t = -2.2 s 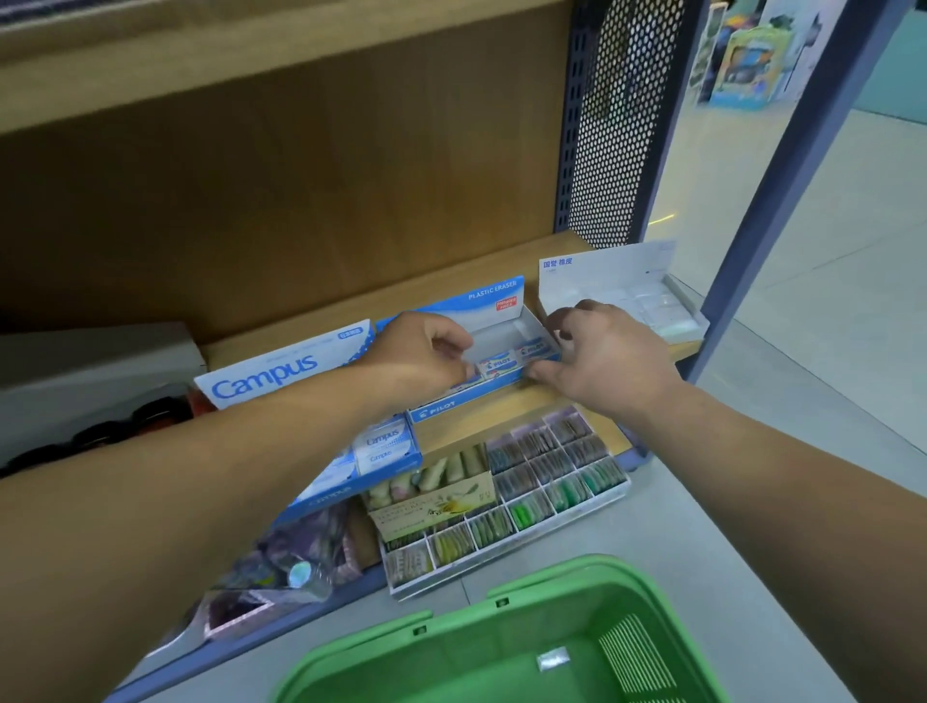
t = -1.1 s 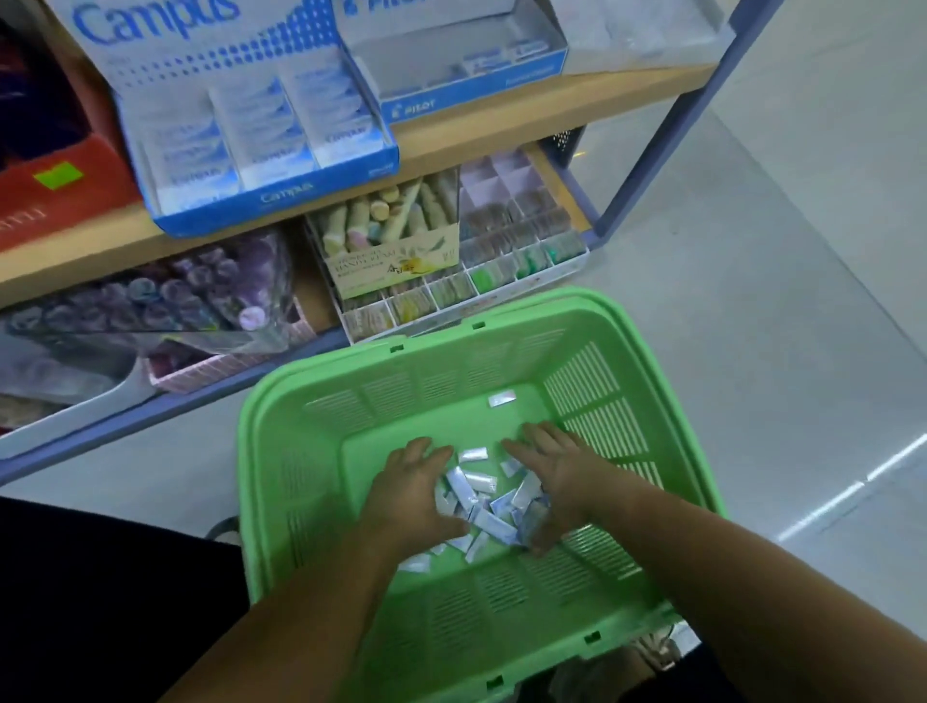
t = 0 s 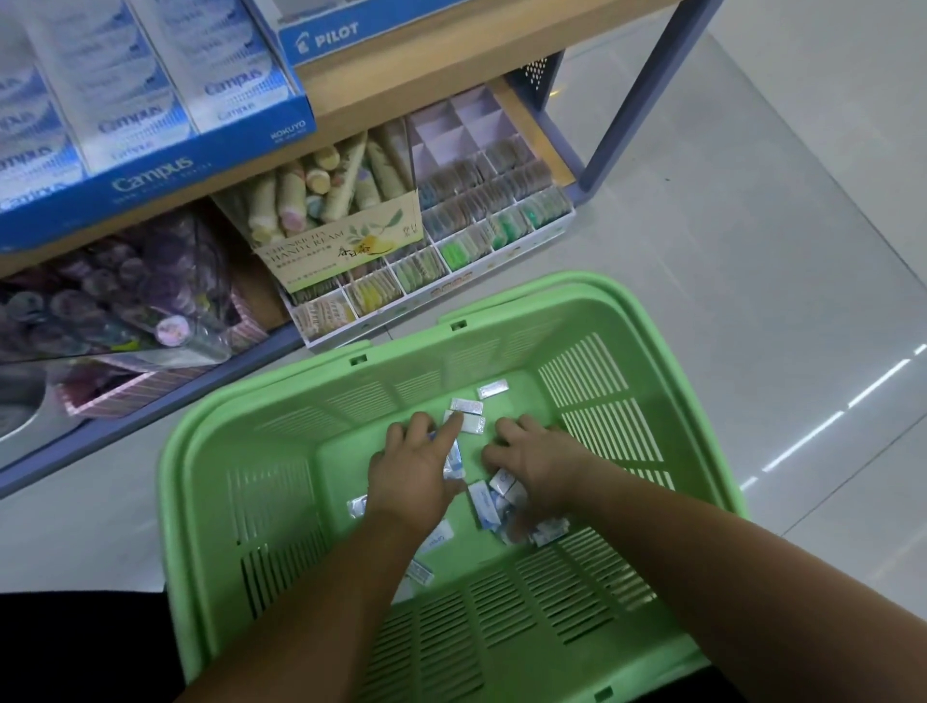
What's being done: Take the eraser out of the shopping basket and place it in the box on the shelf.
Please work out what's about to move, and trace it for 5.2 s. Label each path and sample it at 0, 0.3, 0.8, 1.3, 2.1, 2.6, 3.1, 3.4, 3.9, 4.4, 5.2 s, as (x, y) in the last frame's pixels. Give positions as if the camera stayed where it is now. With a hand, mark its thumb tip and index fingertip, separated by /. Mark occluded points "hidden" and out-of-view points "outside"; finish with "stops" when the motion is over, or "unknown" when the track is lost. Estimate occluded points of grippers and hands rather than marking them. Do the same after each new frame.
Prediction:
white wrapped eraser: hidden hidden hidden hidden (642, 435) (488, 398) (489, 272) (495, 258) hidden hidden (314, 52)
blue and white Campus eraser: hidden hidden hidden hidden (360, 321) (368, 202) (379, 47) (354, 76) outside hidden hidden
handful of blue and white erasers: hidden (504, 461) (490, 470) (489, 418) (528, 289) (442, 292) (470, 125) (464, 134) outside outside outside
left hand: (468, 477)/(456, 410) (440, 469)/(415, 420) (437, 481)/(427, 454) (472, 443)/(452, 434) (436, 381)/(407, 368) (434, 185)/(483, 189) (415, 99)/(466, 47) (386, 115)/(411, 117) outside outside outside
right hand: (510, 534)/(492, 463) (489, 481)/(493, 443) (497, 480)/(490, 445) (486, 432)/(485, 428) (468, 238)/(446, 291) (328, 98)/(271, 210) outside/(367, 47) outside/(383, 52) outside outside outside

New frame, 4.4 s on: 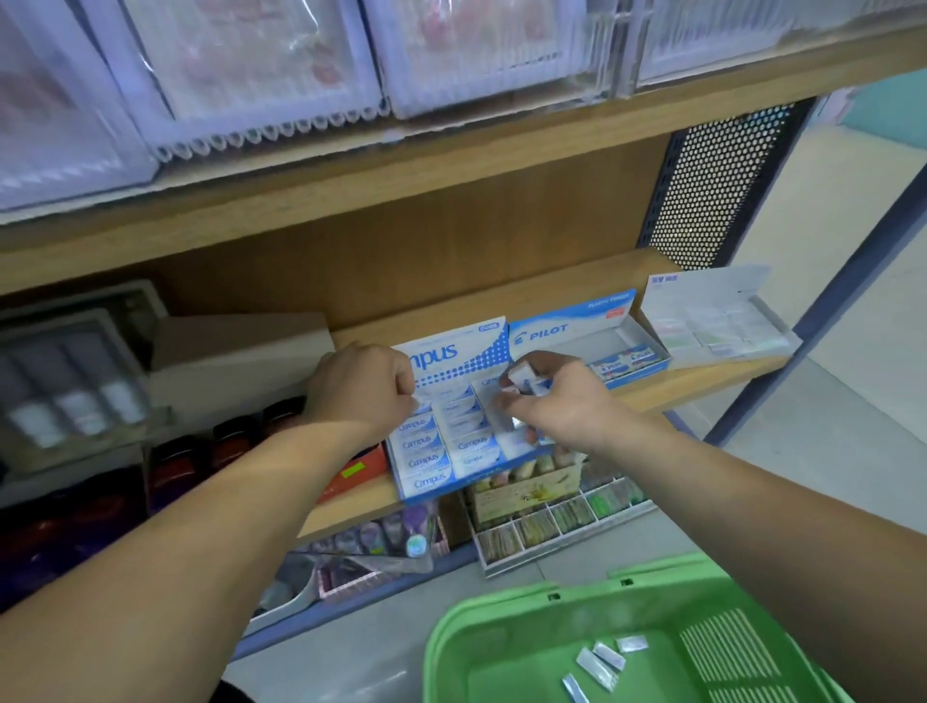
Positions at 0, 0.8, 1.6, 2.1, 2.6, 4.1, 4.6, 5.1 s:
white wrapped eraser: hidden (583, 440) (705, 435) (719, 447) (703, 443) hidden hidden (756, 510)
small Pilot eraser: hidden (498, 398) (572, 363) (586, 372) stops
small Pilot eraser: hidden hidden hidden (618, 547) (618, 547) (581, 581) (620, 543) (669, 450)
handful of blue and white erasers: (527, 381) (543, 398) (669, 367) (683, 389) (668, 387) (725, 535) (724, 524) (714, 454)
left hand: (417, 401)/(402, 396) (479, 379)/(491, 377) (561, 363)/(561, 353) (574, 374)/(571, 365) (557, 359)/(567, 351) (586, 586)/(595, 572) (639, 551)/(635, 534) (665, 437)/(654, 439)
right hand: (501, 394)/(510, 392) (521, 408)/(508, 390) (632, 376)/(643, 374) (651, 384)/(653, 379) (634, 384)/(636, 381) (698, 538)/(715, 559) (687, 516)/(705, 534) (678, 448)/(660, 456)

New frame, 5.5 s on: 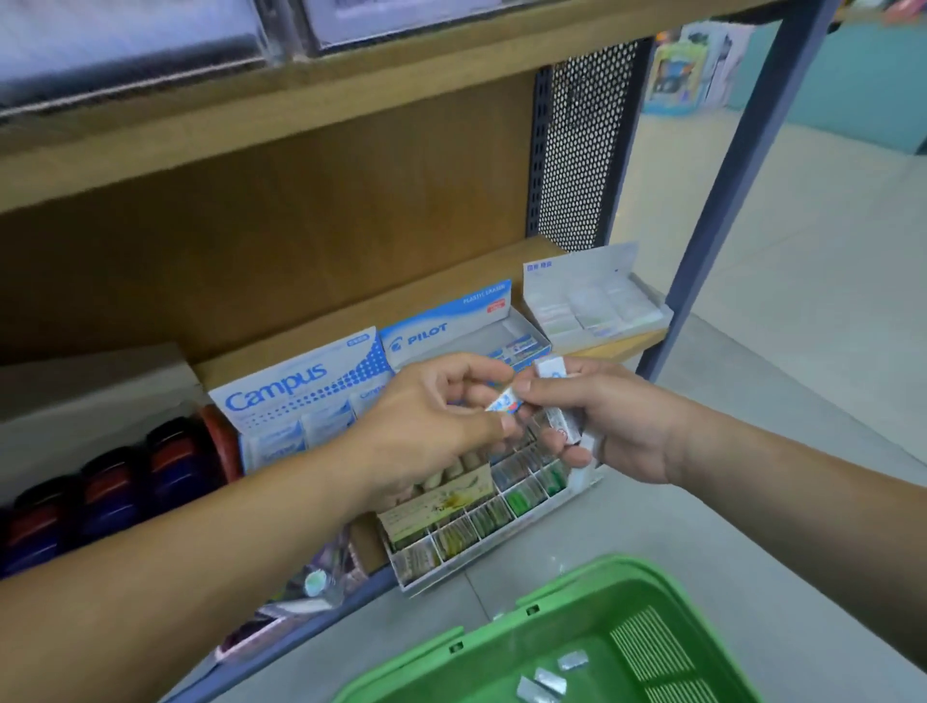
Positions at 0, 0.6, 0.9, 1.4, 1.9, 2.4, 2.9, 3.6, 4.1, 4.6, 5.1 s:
white wrapped eraser: (585, 461) (569, 374) (559, 378) (544, 383) (527, 405) (480, 426) (484, 430) (506, 452) (442, 421) (434, 390) (528, 337)
small Pilot eraser: (504, 403) (412, 360) (432, 372) (432, 393) hidden hidden hidden hidden hidden hidden hidden
blue and white Campus eraser: hidden hidden hidden hidden (458, 345) (297, 409) (346, 397) (406, 446) hidden hidden hidden
handful of blue and white erasers: (558, 397) (504, 322) (492, 347) (491, 337) (488, 357) (418, 385) (430, 384) (461, 397) (428, 354) (448, 325) (635, 291)
left hand: (507, 424)/(508, 382) (407, 363)/(408, 354) (426, 373)/(426, 367) (419, 370)/(427, 361) (465, 351)/(460, 345) (287, 403)/(298, 386) (344, 389)/(341, 384) (400, 449)/(388, 451) (413, 448)/(409, 416) (432, 423)/(426, 427) (512, 338)/(512, 355)
right hand: (512, 393)/(510, 396) (502, 360)/(492, 343) (492, 372)/(471, 358) (484, 365)/(471, 349) (465, 389)/(448, 379) (407, 410)/(390, 399) (412, 415)/(399, 402) (448, 411)/(438, 407) (412, 364)/(400, 351) (426, 340)/(425, 319) (607, 314)/(608, 301)

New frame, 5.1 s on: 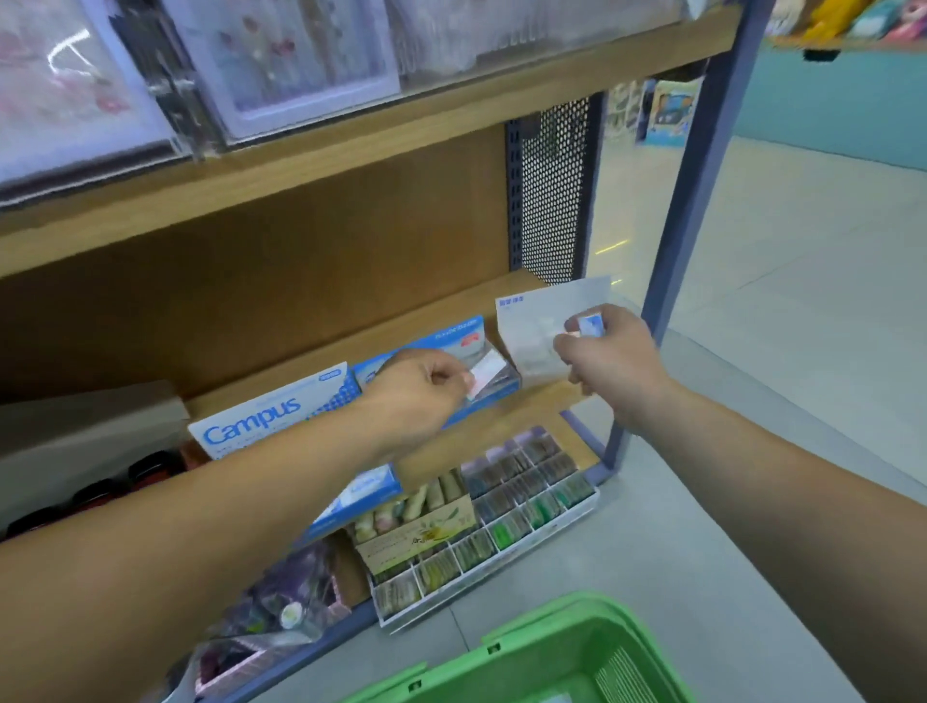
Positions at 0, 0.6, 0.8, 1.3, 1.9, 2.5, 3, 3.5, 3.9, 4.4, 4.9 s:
white wrapped eraser: (485, 373) (567, 352) (567, 363) (608, 347) (616, 343) stops
small Pilot eraser: hidden hidden hidden hidden (623, 377) (499, 377) (444, 376) (481, 373) stops
handful of blue and white erasers: (589, 326) (661, 362) (653, 362) (645, 367) (639, 372) (573, 365) (524, 353) (537, 365) (458, 364) (322, 476) (321, 507)
left hand: (471, 373)/(472, 390) (562, 338)/(563, 341) (557, 343)/(559, 353) (591, 348)/(596, 345) (577, 333)/(593, 327) (487, 375)/(487, 355) (434, 373)/(429, 368) (477, 368)/(483, 371) (446, 359)/(446, 369) (319, 470)/(313, 467) (319, 498)/(317, 496)
right hand: (563, 349)/(565, 336) (637, 344)/(642, 349) (617, 345)/(636, 355) (620, 355)/(622, 361) (629, 374)/(614, 362) (550, 376)/(539, 365) (513, 376)/(508, 355) (534, 360)/(511, 362) (449, 359)/(451, 348) (360, 507)/(359, 471) (357, 501)/(365, 460)

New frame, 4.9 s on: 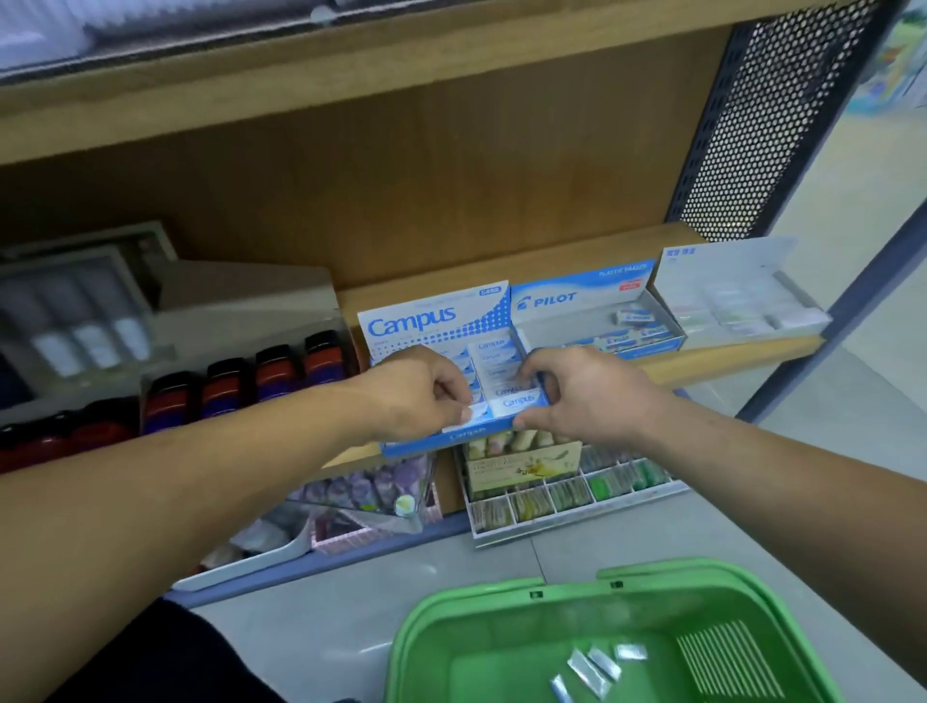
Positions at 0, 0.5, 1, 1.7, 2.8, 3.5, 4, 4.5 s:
handful of wrapped erasers: hidden outside outside outside outside (573, 694) (576, 554) (566, 421)
few white wrapped erasers: hidden outside outside outside (639, 693) outside (828, 616) (767, 479)
small Pilot eraser: hidden hidden hidden hidden hidden hidden (631, 506) (618, 407)
left hand: (471, 407)/(466, 405) outside outside outside outside/(575, 694) outside/(608, 689) (648, 551)/(633, 505) (629, 419)/(631, 382)
right hand: (510, 417)/(517, 381) outside outside outside outside/(632, 681) outside/(636, 679) (631, 497)/(636, 505) (645, 412)/(628, 417)

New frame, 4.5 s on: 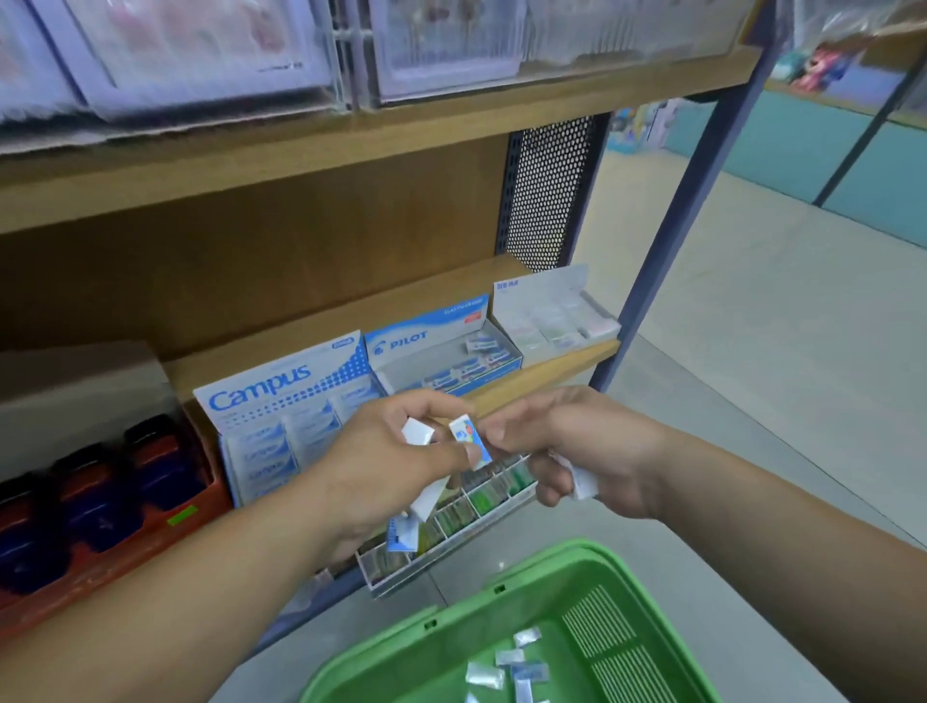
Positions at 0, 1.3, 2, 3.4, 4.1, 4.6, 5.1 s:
handful of wrapped erasers: (422, 471) (262, 435) (132, 487) (284, 412) (429, 349) (451, 340) (448, 341)
few white wrapped erasers: (581, 480) (536, 507) hidden (432, 422) hidden hidden hidden
blue and white Campus eraser: hidden (439, 449) (265, 497) hidden hidden hidden hidden
small Pilot eraser: (469, 441) (323, 396) (219, 449) (351, 417) (445, 358) (465, 354) (464, 357)
left hand: (480, 450)/(477, 416) (329, 392)/(317, 384) (207, 443)/(205, 441) (347, 409)/(335, 408) (441, 358)/(437, 355) (461, 351)/(458, 345) (455, 353)/(457, 348)
right hand: (492, 441)/(480, 446) (444, 457)/(455, 451) (272, 486)/(262, 483) (359, 401)/(356, 398) (495, 351)/(478, 335) (503, 354)/(506, 340) (506, 357)/(506, 344)

